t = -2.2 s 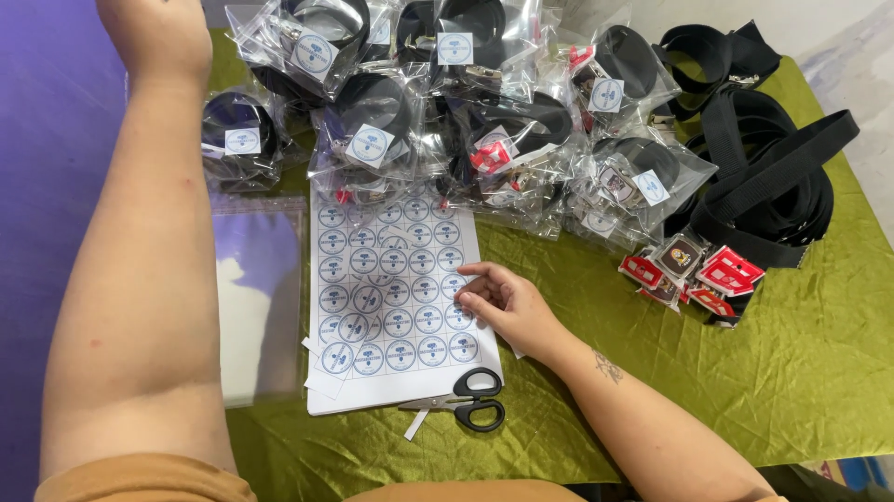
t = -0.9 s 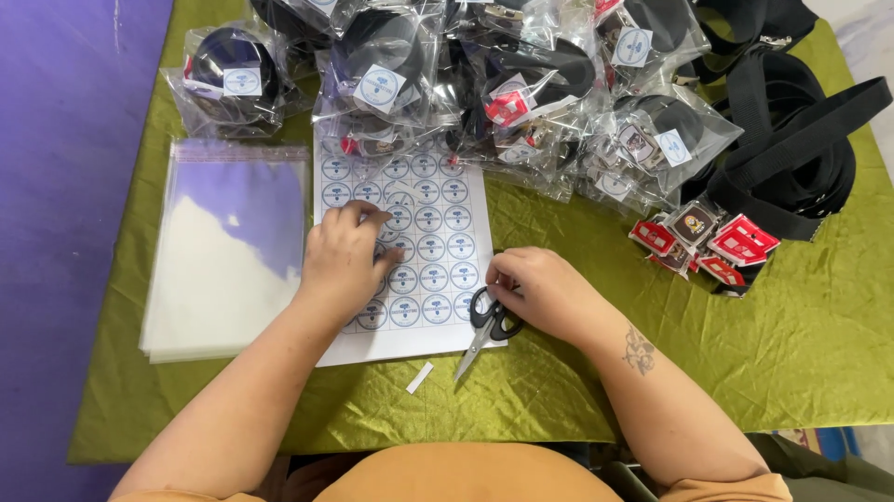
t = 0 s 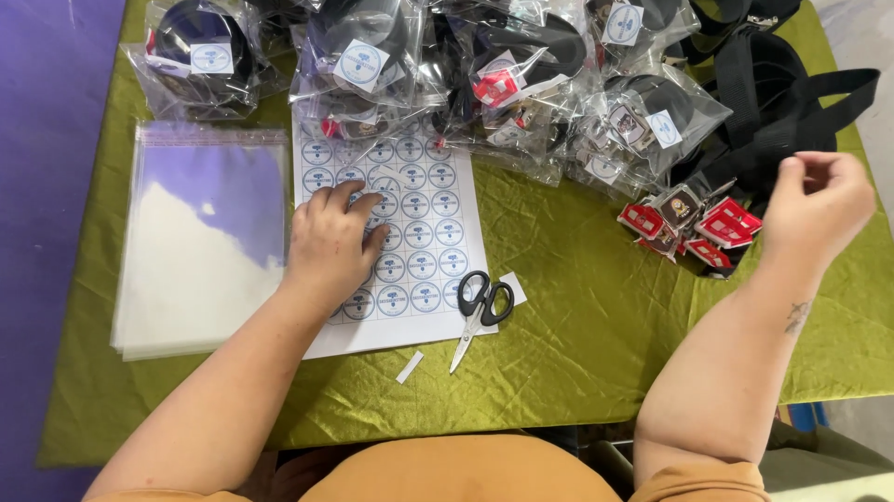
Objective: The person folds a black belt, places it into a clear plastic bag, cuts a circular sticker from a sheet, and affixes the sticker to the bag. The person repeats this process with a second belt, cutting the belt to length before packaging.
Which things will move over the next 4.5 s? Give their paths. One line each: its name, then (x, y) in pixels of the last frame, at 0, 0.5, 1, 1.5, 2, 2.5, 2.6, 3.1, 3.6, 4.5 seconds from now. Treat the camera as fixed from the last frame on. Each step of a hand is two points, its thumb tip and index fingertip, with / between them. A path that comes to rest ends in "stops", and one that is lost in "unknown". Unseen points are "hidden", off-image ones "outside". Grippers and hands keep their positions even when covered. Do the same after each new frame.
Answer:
black webbing belt: (810, 123) (842, 188) (543, 231) (540, 199) (512, 209) (528, 190) (528, 195) (513, 236) (495, 263) (323, 184)
left hand: (383, 230)/(377, 200) (389, 226)/(385, 194) (451, 294)/(450, 243) (396, 234)/(404, 217) (376, 220)/(379, 181) (296, 168)/(316, 161) (296, 168)/(317, 162) (317, 172)/(332, 163) (444, 286)/(442, 261) (151, 202)/(174, 187)
right hand: (789, 164)/(786, 165) outside/(891, 160) (460, 285)/(467, 283) (483, 239)/(491, 228) (631, 194)/(584, 184) (637, 196)/(636, 192) (630, 201)/(631, 194) (595, 269)/(614, 260) (456, 288)/(472, 290) (556, 267)/(561, 244)

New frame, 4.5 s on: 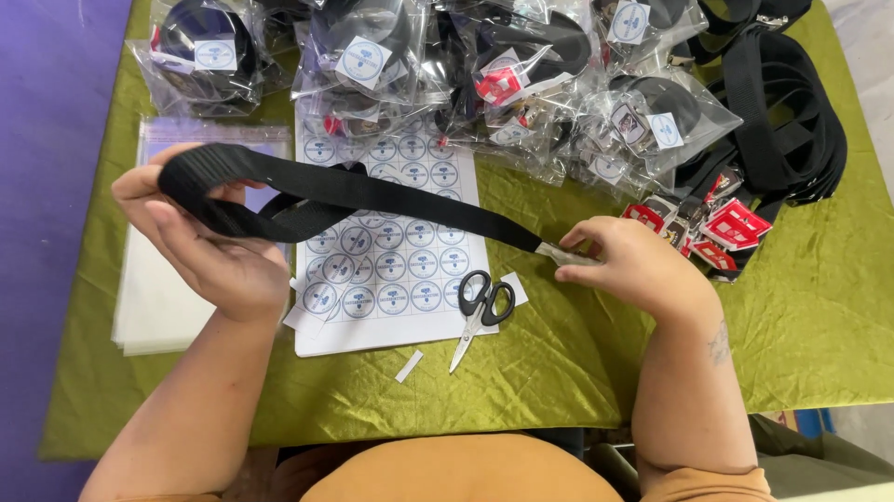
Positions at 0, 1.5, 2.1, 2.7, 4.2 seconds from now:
black webbing belt: (328, 185) (385, 214) (515, 181) (448, 212) (466, 264)
left hand: (157, 202)/(179, 187) (373, 334)/(403, 290) (497, 240)/(489, 129) (387, 245)/(401, 218) (317, 196)/(293, 215)
right hand: (560, 270)/(566, 247) (524, 224)/(543, 214) (504, 322)/(494, 256) (567, 239)/(570, 223) (567, 252)/(540, 255)

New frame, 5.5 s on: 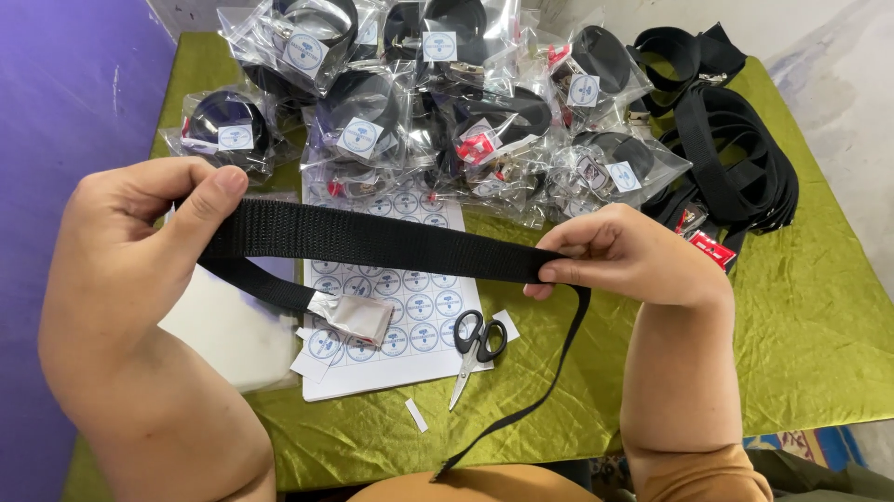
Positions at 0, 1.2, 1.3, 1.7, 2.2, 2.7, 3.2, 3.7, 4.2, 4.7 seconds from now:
black webbing belt: (391, 244) (358, 231) (340, 221) (337, 190) (447, 267) (296, 350) (207, 281) stops
left hand: (241, 175)/(227, 228) (179, 152)/(187, 206) (144, 141)/(163, 177) (330, 231)/(299, 161) (444, 287)/(430, 199) (523, 292)/(532, 293) (500, 285)/(487, 267) (506, 289)/(490, 273) (504, 287)/(491, 271) (480, 266)/(468, 252)
right hand: (545, 279)/(523, 277) (561, 278)/(535, 280) (575, 268)/(550, 273) (559, 244)/(536, 268) (521, 257)/(486, 272) (484, 219)/(481, 233) (520, 255)/(502, 254) (517, 258)/(510, 264) (524, 245)/(504, 251) (494, 327)/(482, 321)

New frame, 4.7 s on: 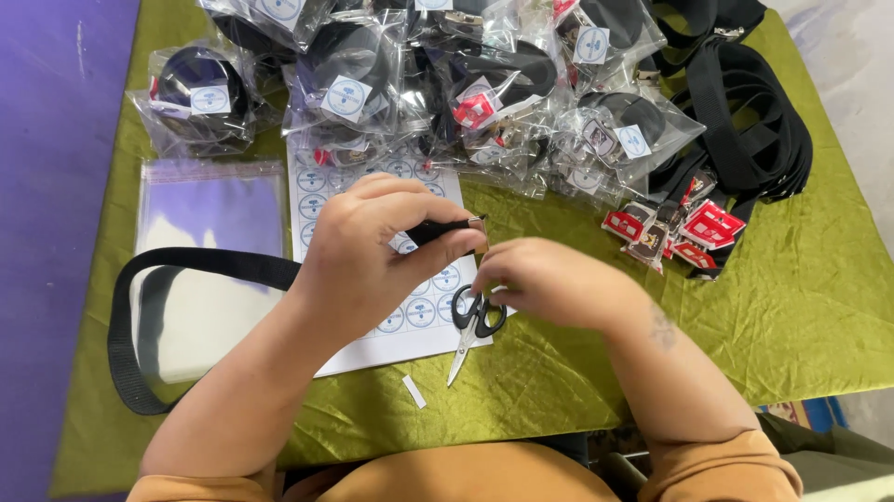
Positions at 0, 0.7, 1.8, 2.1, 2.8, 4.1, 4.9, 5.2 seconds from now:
black-handled scissors: (471, 323) (483, 323) (524, 263) (522, 274) (528, 274) (540, 252) (509, 268) (528, 239)
black webbing belt: (175, 259) (151, 262) (165, 259) (167, 259) (162, 261) stops
left hand: (480, 241)/(466, 225) (477, 221)/(465, 215) (486, 266)/(482, 251) (488, 278)/(485, 262) (491, 282)/(479, 265) (490, 254)/(481, 251) (474, 233)/(473, 218) (483, 250)/(461, 229)
right hand: (493, 303)/(481, 297) (507, 318)/(498, 309) (514, 323)/(537, 250) (514, 333)/(534, 258) (514, 324)/(554, 273) (538, 274)/(562, 255) (522, 282)/(541, 280) (521, 256)/(534, 239)

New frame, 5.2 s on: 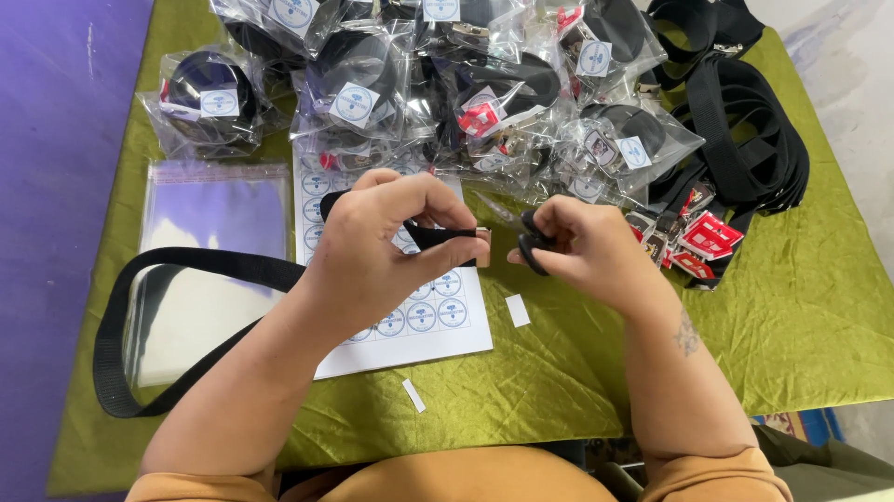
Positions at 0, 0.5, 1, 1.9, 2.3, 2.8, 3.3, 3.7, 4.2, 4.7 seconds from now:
black-handled scissors: (531, 244) (532, 285) (538, 290) (494, 259) (476, 297) stops
black webbing belt: (170, 258) (174, 258) (173, 258) (162, 263) (210, 373) (141, 270) (386, 341) (429, 299) (446, 276) (486, 219)
left hand: (488, 253)/(466, 232) (493, 304)/(459, 234) (493, 307)/(464, 246) (481, 238)/(475, 227) (500, 271)/(508, 256) (429, 195)/(458, 169) (473, 232)/(501, 206) (473, 216)/(499, 205) (475, 215)/(485, 173) (484, 250)/(482, 167)
right hand: (523, 262)/(536, 245) (536, 342)/(543, 270) (532, 331)/(564, 288) (505, 264)/(517, 255) (531, 226)/(500, 262) (534, 231)/(518, 235) (537, 206)/(526, 197) (509, 194)/(516, 196) (488, 214)/(491, 214) (495, 198)/(505, 185)

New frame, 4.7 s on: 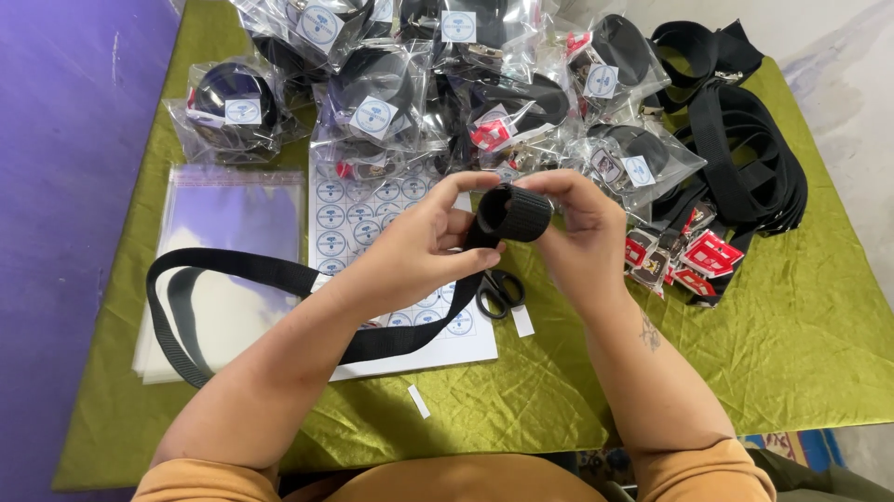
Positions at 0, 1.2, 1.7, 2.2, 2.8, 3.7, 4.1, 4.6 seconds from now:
black webbing belt: (500, 226) (516, 217) (508, 219) (501, 215) (502, 224) (520, 245) (488, 212) (521, 186)
left hand: (497, 255)/(497, 177) (505, 236)/(502, 184) (503, 238)/(496, 195) (499, 232)/(492, 189) (503, 237)/(504, 210) (496, 228)/(532, 253) (471, 197)/(488, 194) (501, 238)/(494, 195)
right hand: (509, 206)/(519, 194) (524, 199)/(532, 188) (528, 190)/(527, 187) (513, 201)/(513, 184) (520, 193)/(514, 189) (527, 210)/(542, 199) (542, 200)/(514, 170) (528, 215)/(545, 160)

